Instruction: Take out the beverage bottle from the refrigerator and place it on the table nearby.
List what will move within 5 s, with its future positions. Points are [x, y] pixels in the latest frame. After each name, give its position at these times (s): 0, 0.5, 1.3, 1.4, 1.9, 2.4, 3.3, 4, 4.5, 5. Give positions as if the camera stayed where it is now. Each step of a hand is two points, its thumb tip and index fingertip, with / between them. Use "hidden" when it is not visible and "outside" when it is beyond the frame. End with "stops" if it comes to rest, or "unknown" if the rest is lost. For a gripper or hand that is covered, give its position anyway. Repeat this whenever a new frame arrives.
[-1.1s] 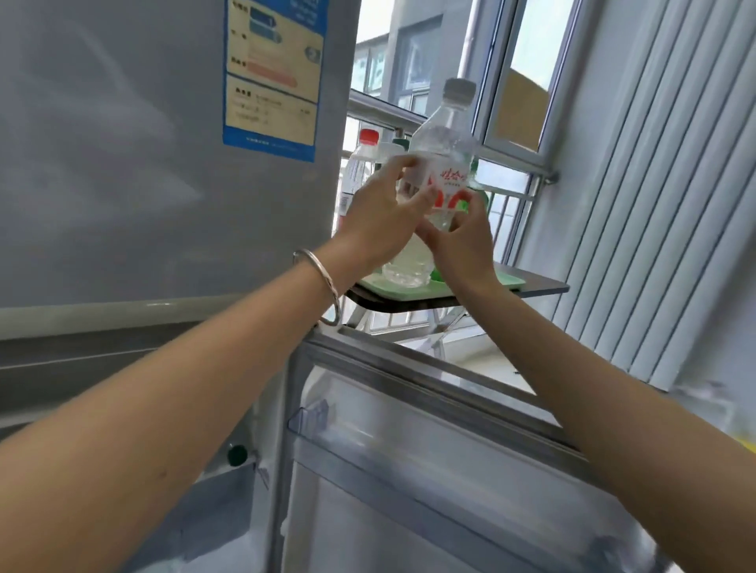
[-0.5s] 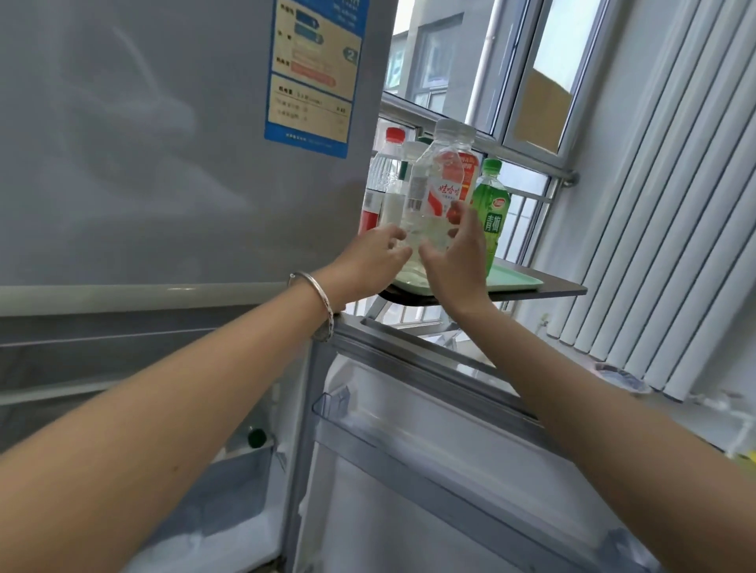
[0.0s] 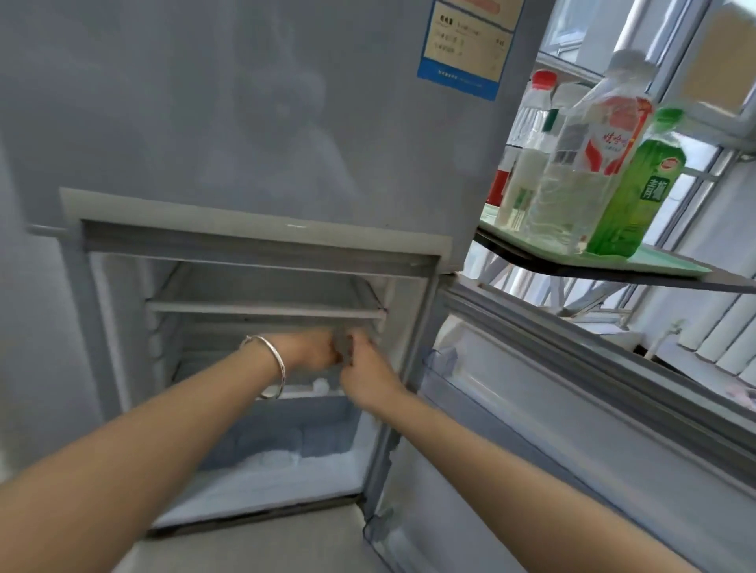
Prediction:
clear water bottle with red and white label: [321, 376] [312, 363] [343, 331] [356, 336] [531, 207] [675, 144] [618, 174] stops
left hand: [335, 352]/[330, 366] [292, 391]/[288, 380] [356, 360]/[336, 312] [380, 346]/[361, 302] [580, 181]/[537, 117] [681, 148]/[676, 129] [484, 244]/[477, 198] [307, 393]/[312, 345] [305, 391]/[307, 349] [297, 398]/[298, 357]
right hand: [349, 371]/[343, 346] [308, 401]/[309, 373] [354, 327]/[344, 312] [379, 313]/[368, 283] [486, 282]/[523, 222] [611, 204]/[666, 173] [461, 286]/[489, 215] [333, 413]/[336, 366] [341, 414]/[341, 379] [336, 395]/[329, 378]

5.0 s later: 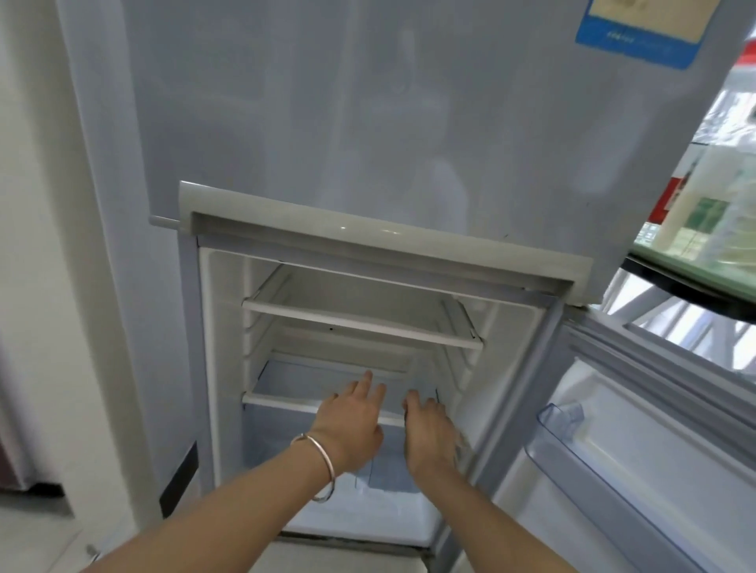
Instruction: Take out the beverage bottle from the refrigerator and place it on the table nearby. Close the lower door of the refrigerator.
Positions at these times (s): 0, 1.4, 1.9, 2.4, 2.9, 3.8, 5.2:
clear bottle with dark green cap: [432, 408] outside outside outside outside stops
gray lower refrigerator door: [644, 467] [644, 467] [644, 467] [644, 467] [644, 467] outside [342, 424]
left hand: [377, 425]/[383, 378] outside outside outside outside [748, 460]/[731, 359] [340, 364]/[355, 256]
right hand: [420, 429]/[414, 407] outside outside outside outside outside/[690, 444] [383, 378]/[409, 273]

